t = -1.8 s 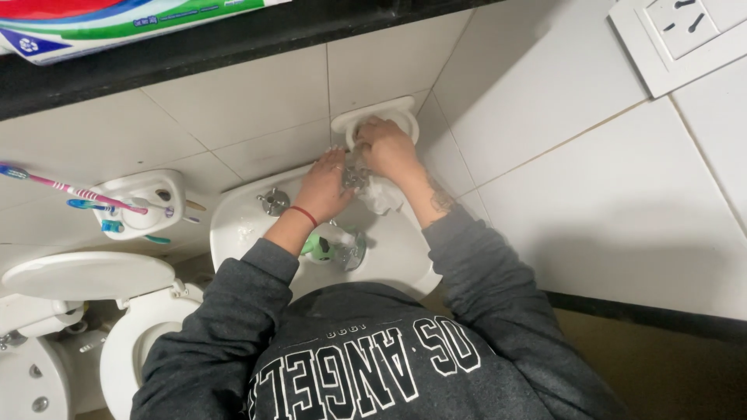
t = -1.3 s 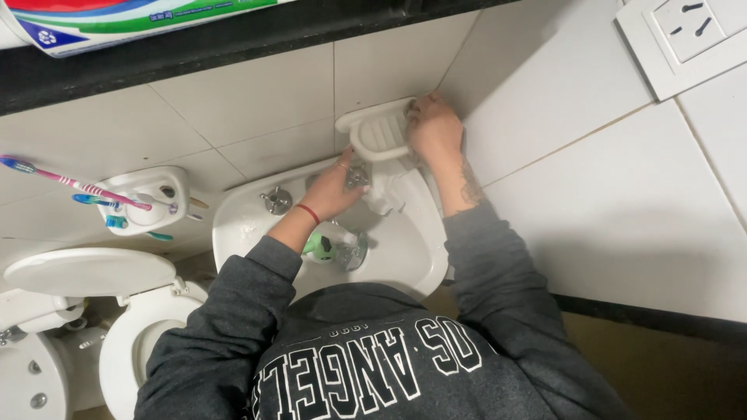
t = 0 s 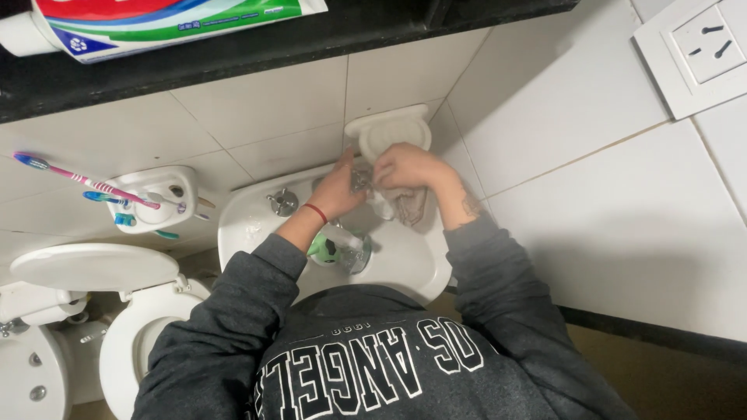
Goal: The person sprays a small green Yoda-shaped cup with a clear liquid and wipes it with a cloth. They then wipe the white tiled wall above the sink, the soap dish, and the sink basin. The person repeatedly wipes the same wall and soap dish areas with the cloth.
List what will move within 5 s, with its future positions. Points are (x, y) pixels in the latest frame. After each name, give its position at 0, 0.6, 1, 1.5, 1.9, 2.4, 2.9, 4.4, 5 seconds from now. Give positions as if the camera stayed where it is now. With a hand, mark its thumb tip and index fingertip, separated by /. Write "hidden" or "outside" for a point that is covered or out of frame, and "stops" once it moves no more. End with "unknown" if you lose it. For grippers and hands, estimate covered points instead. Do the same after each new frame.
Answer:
beige cleaning cloth: (406, 201) (391, 140) (403, 142) (408, 160) (423, 137) (407, 130) (408, 164) (402, 128) (392, 178)
left hand: (368, 193)/(351, 153) (371, 164)/(357, 141) (380, 158)/(365, 140) (381, 154)/(372, 153) (375, 157)/(371, 161) (366, 154)/(365, 157) (370, 154)/(367, 162) (364, 166)/(363, 171) (357, 160)/(357, 164)
right hand: (380, 183)/(370, 175) (392, 138)/(385, 131) (422, 124)/(423, 119) (424, 142)/(436, 143) (441, 117)/(443, 122) (417, 114)/(422, 120) (417, 144)/(421, 152) (398, 119)/(416, 114) (392, 142)/(405, 157)

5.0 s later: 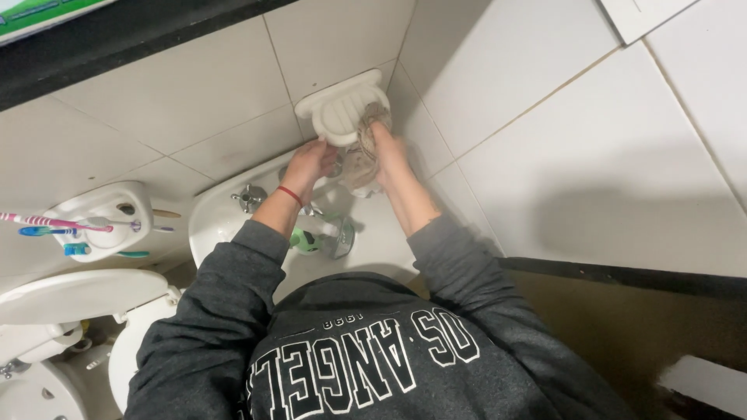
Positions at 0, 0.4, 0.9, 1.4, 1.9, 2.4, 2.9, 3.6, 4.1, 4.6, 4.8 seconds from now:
beige cleaning cloth: (364, 152) (334, 174) (355, 125) (258, 40) (354, 13) (375, 49) (362, 62) (346, 78) (335, 134) (385, 163) (383, 164)
left hand: (325, 137)/(328, 142) (313, 135)/(324, 150) (286, 150)/(309, 161) (243, 167)/(273, 175) (247, 157)/(275, 166) (271, 149)/(294, 160) (272, 154)/(297, 162) (282, 155)/(307, 165) (284, 156)/(310, 165) (304, 157)/(322, 167) (310, 160)/(324, 170)
right hand: (358, 113)/(377, 128) (333, 142)/(325, 149) (375, 115)/(367, 110) (249, 44)/(241, 33) (363, 17)/outside (381, 64)/(382, 51) unknown

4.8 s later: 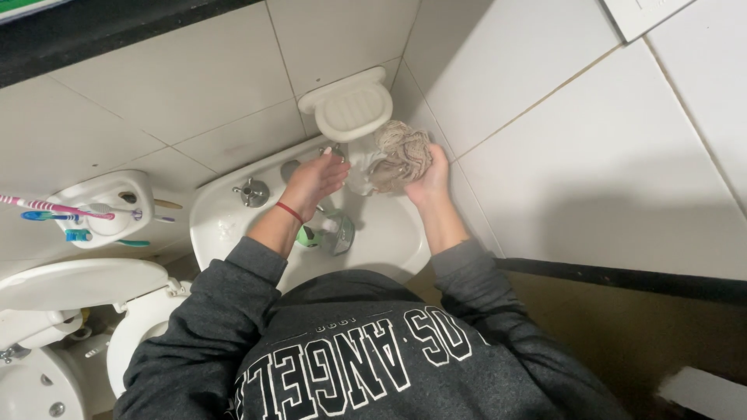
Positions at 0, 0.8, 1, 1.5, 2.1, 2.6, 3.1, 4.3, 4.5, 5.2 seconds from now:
beige cleaning cloth: (399, 156) (394, 131) (397, 146) (378, 100) (390, 129) (403, 116) (378, 107) (378, 113) (373, 106) (353, 108)
left hand: (330, 149)/(341, 160) (334, 146)/(337, 150) (332, 135)/(330, 138) (337, 132)/(336, 136) (335, 137)/(333, 141) (331, 139)/(325, 135) (362, 166)/(354, 132) (353, 187)/(356, 136) (354, 188)/(356, 135) (364, 192)/(356, 138)
right hand: (424, 138)/(406, 132) (389, 108)/(400, 108) (385, 123)/(393, 126) (378, 111)/(376, 99) (386, 116)/(386, 108) (409, 96)/(405, 80) (374, 118)/(374, 99) (387, 111)/(381, 102) (383, 108)/(379, 97) (356, 114)/(353, 103)

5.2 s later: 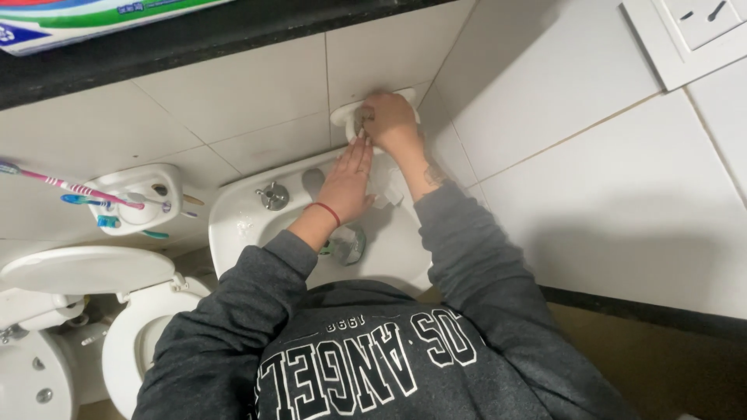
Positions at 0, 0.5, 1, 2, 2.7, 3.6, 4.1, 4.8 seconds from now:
beige cleaning cloth: (365, 115) (368, 125) (371, 127) (385, 139) (396, 104) (421, 96) (406, 143) (363, 161)
left hand: (373, 196)/(368, 143) (371, 190)/(353, 138) (370, 184)/(346, 137) (337, 182)/(327, 151) (354, 173)/(345, 135) (372, 163)/(359, 133) (371, 160)/(358, 137) (348, 136)/(349, 138)
right hand: (369, 121)/(366, 111) (374, 127)/(369, 116) (374, 129)/(367, 117) (340, 146)/(340, 150) (391, 107)/(393, 94) (418, 99)/(426, 96) (403, 116)/(418, 121) (382, 130)/(390, 140)

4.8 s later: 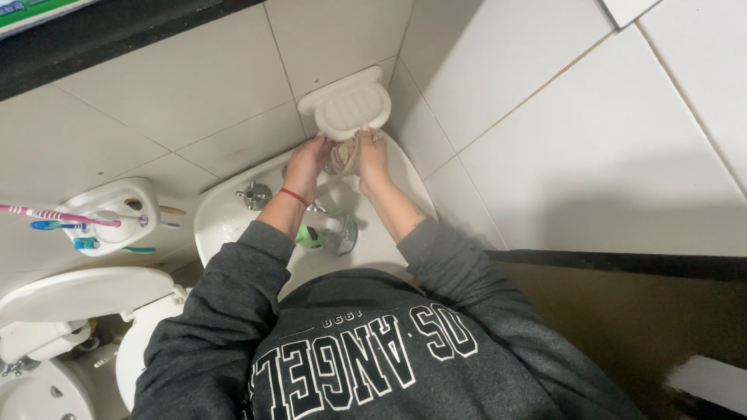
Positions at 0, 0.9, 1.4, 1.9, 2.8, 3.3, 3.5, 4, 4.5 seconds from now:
beige cleaning cloth: (345, 155) (369, 138) (373, 140) (318, 173) (223, 137) (303, 5) (203, 66) (255, 61) (296, 57)
left hand: (328, 130)/(329, 132) (311, 117)/(319, 129) (289, 126)/(299, 139) (280, 143)/(288, 156) (173, 255)/(202, 250) (216, 231)/(237, 228) (235, 218)/(253, 217) (251, 207)/(267, 208) (240, 217)/(256, 218)
right hand: (361, 121)/(372, 131) (374, 117)/(377, 105) (380, 119)/(371, 110) (324, 152)/(311, 151) (232, 154)/(206, 161) outside (170, 81)/(160, 65) outside (298, 71)/(285, 70)

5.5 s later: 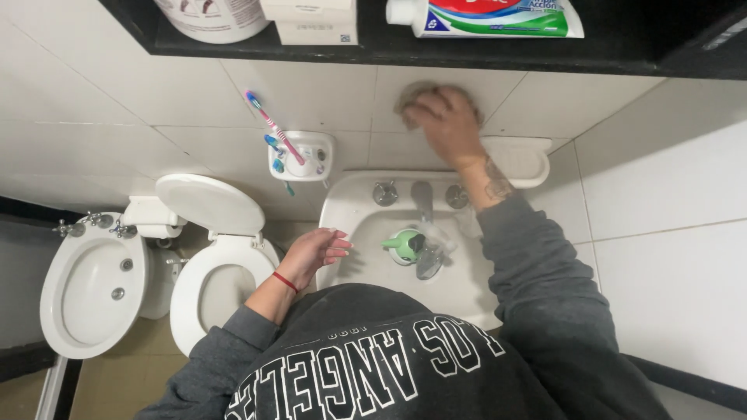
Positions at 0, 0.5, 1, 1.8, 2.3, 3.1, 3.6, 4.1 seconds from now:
beige cleaning cloth: (432, 103) (306, 90) (397, 77) (443, 150) (409, 130) (435, 145) (437, 161) (460, 159)
left hand: (335, 230)/(344, 237) (288, 242)/(301, 246) (283, 248)/(296, 249) (351, 264)/(356, 269) (376, 271)/(378, 274) (383, 271)/(383, 274) (392, 272)/(390, 274) (399, 270)/(396, 274)
right hand: (430, 113)/(408, 109) (290, 102)/(275, 99) (381, 80)/(375, 69) (437, 156)/(435, 154) (399, 132)/(391, 132) (433, 153)/(433, 154) (432, 167)/(428, 163) (457, 170)/(456, 161)

